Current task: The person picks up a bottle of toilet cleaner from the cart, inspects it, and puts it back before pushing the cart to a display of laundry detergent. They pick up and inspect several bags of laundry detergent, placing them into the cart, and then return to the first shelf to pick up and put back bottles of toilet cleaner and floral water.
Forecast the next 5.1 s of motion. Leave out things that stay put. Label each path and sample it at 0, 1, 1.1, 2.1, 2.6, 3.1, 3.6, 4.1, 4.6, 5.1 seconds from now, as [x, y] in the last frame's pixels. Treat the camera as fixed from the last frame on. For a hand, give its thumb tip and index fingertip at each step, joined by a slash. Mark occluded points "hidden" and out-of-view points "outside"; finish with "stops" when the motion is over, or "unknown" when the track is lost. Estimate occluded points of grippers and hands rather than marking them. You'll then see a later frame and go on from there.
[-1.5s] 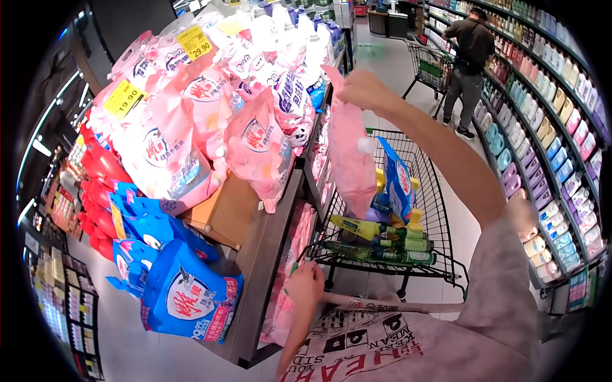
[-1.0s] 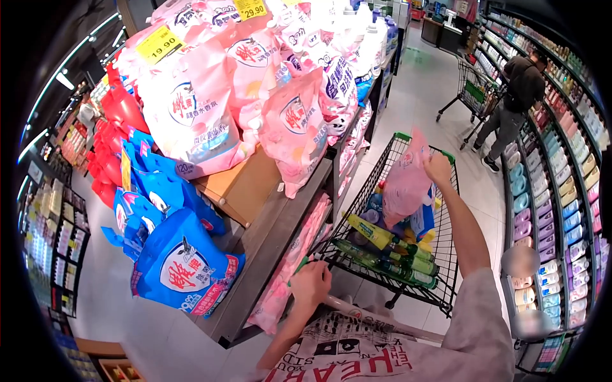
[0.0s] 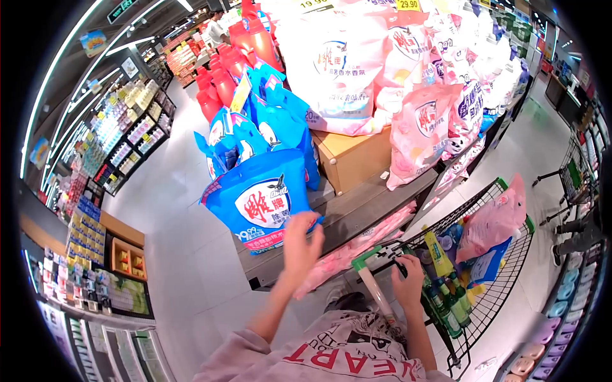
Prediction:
blue laundry detergent bag: [260, 202] [285, 207] [315, 205] [441, 206] [414, 229] [426, 193] [453, 218] [451, 220] [522, 286] [512, 279]
left hand: [319, 228]/[315, 217] [254, 181]/[247, 181] [271, 168]/[263, 166] [508, 162]/[503, 154] [477, 206]/[473, 198] [372, 233]/[398, 230] [414, 292]/[415, 253] [406, 287]/[407, 252] [407, 291]/[410, 287] [408, 304]/[410, 299]
right hand: [395, 269]/[400, 259] [377, 281]/[378, 272] [378, 283]/[378, 270] [430, 260]/[412, 250] [448, 271]/[431, 253] [444, 278]/[444, 254] [440, 291]/[456, 278] [440, 289]/[453, 278] [501, 309]/[498, 292] [501, 298]/[495, 289]

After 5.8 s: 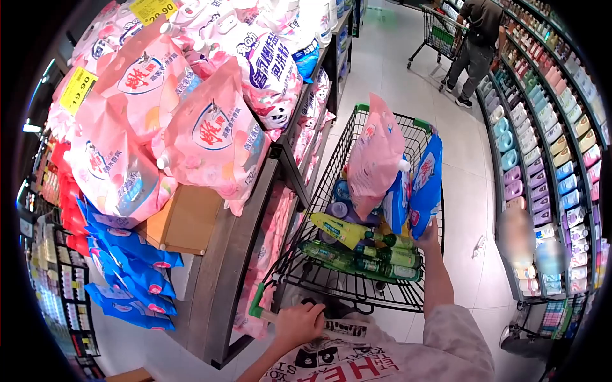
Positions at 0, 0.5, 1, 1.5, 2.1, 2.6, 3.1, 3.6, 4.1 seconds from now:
pink laundry detergent bag: [215, 137] [215, 137] [215, 137] [244, 169] [296, 237] [284, 235] [322, 202] [285, 234] [235, 263]
left hand: [321, 315]/[321, 309] [295, 287]/[289, 274] [195, 166]/[196, 165] [197, 165]/[203, 154] [160, 288]/[158, 237] [183, 282]/[184, 256] [276, 337]/[238, 321] [285, 321]/[256, 290] [263, 311]/[269, 288]
right hand: [433, 213]/[415, 214] [417, 245]/[415, 242] [346, 285]/[346, 281] [350, 286]/[350, 280] [327, 322]/[310, 295] [334, 332]/[315, 298] [341, 310]/[333, 288] [315, 336]/[334, 313] [303, 363]/[297, 346]

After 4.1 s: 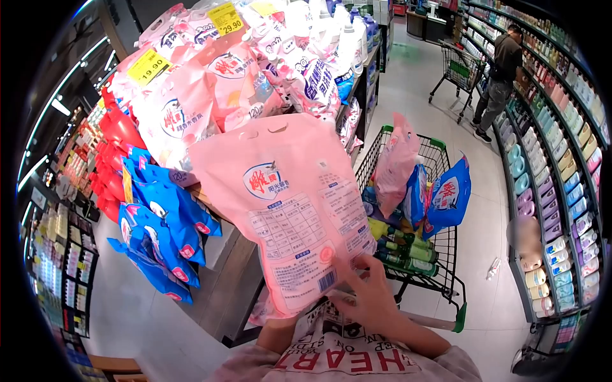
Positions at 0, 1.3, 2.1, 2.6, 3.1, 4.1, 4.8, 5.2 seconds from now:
pink laundry detergent bag: [287, 210] [316, 179] [381, 186] [385, 195] [386, 202] [386, 202] [384, 209] [378, 202]
left hand: [300, 263]/[307, 247] [297, 251]/[325, 241] [337, 265]/[334, 257] [338, 267]/[337, 263] [341, 269]/[339, 266] [341, 269]/[333, 273] [402, 191]/[384, 203] [380, 171]/[383, 181]
right hand: [337, 297]/[339, 260] [353, 102]/[373, 105] [397, 161]/[402, 165] [407, 184]/[413, 177] [424, 257]/[427, 260] [403, 270]/[411, 276] [404, 270]/[407, 273] [406, 263]/[408, 266]

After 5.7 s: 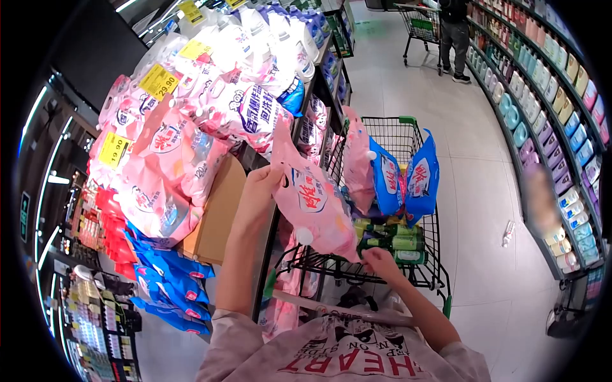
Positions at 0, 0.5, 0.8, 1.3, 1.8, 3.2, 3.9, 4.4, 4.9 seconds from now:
pink laundry detergent bag: [358, 162] [358, 162] [358, 162] [358, 162] [357, 156] [241, 164] [195, 238] [207, 241] [206, 241]
pink laundry detergent bag: [314, 199] [245, 177] [230, 174] stops
left hand: [280, 168]/[283, 183] [198, 150]/[198, 161] [189, 157]/[186, 162] [216, 158]/[211, 148] [371, 132]/[359, 127] [210, 143]/[201, 146] [145, 246]/[143, 252] [162, 243]/[161, 251] [168, 246]/[160, 237]
right hand: [362, 255]/[363, 257] [272, 205]/[269, 202] [252, 201]/[261, 189] [280, 209]/[281, 208] [350, 244]/[352, 238] [319, 219]/[320, 205] [246, 267]/[233, 255] [244, 258]/[244, 258] [252, 242]/[258, 235]

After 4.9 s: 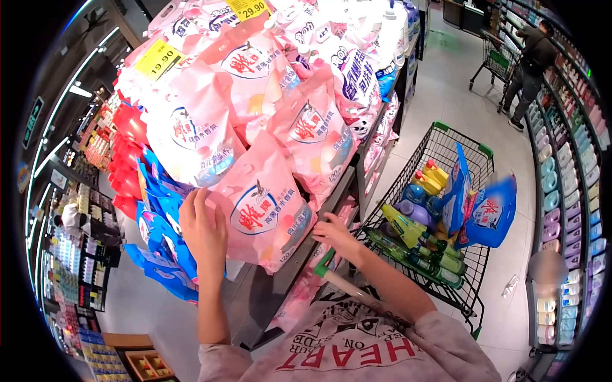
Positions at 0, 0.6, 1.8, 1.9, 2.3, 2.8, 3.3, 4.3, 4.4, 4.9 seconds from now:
blue laundry detergent bag: [490, 212] [490, 212] [490, 212] [490, 212] [483, 253] [496, 273] [372, 333] [213, 286] stops
left hand: [215, 207]/[206, 192] [373, 276]/[377, 273] [365, 329]/[358, 330] [361, 333]/[355, 334] [346, 342]/[340, 344] [333, 354]/[330, 351] [297, 362]/[279, 331] [228, 327]/[213, 320] stops
right hand: [316, 225]/[320, 217] [409, 270]/[411, 262] [485, 274]/[491, 271] [506, 264]/[515, 263] [499, 267]/[503, 272] [511, 290]/[519, 292] outside [175, 281]/[174, 269] [176, 279]/[175, 268] [177, 285]/[165, 274]

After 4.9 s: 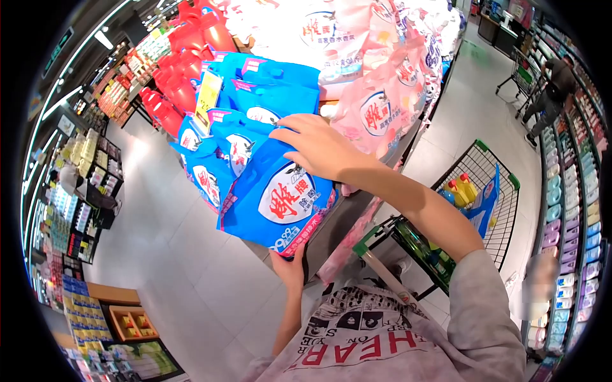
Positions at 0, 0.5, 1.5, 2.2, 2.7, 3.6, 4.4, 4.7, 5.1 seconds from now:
blue laundry detergent bag: [281, 196] [273, 185] stops
blue laundry detergent bag: [484, 202] [484, 202] [514, 197] [357, 220] [315, 222] [314, 213] stops
left hand: [301, 245]/[279, 239] [331, 259]/[326, 255] [351, 249]/[351, 241] [349, 266]/[319, 249] [328, 268]/[295, 255] [330, 263]/[296, 253] [328, 265]/[297, 251] [327, 269]/[292, 258] [313, 279]/[292, 278]
right hand: [290, 156]/[280, 138] [487, 171]/[499, 169] [534, 171]/[531, 182] [403, 180]/[377, 197] [290, 200]/[295, 221] [349, 209]/[355, 209] [356, 224]/[359, 205] [366, 227]/[369, 211] [394, 273]/[400, 262]

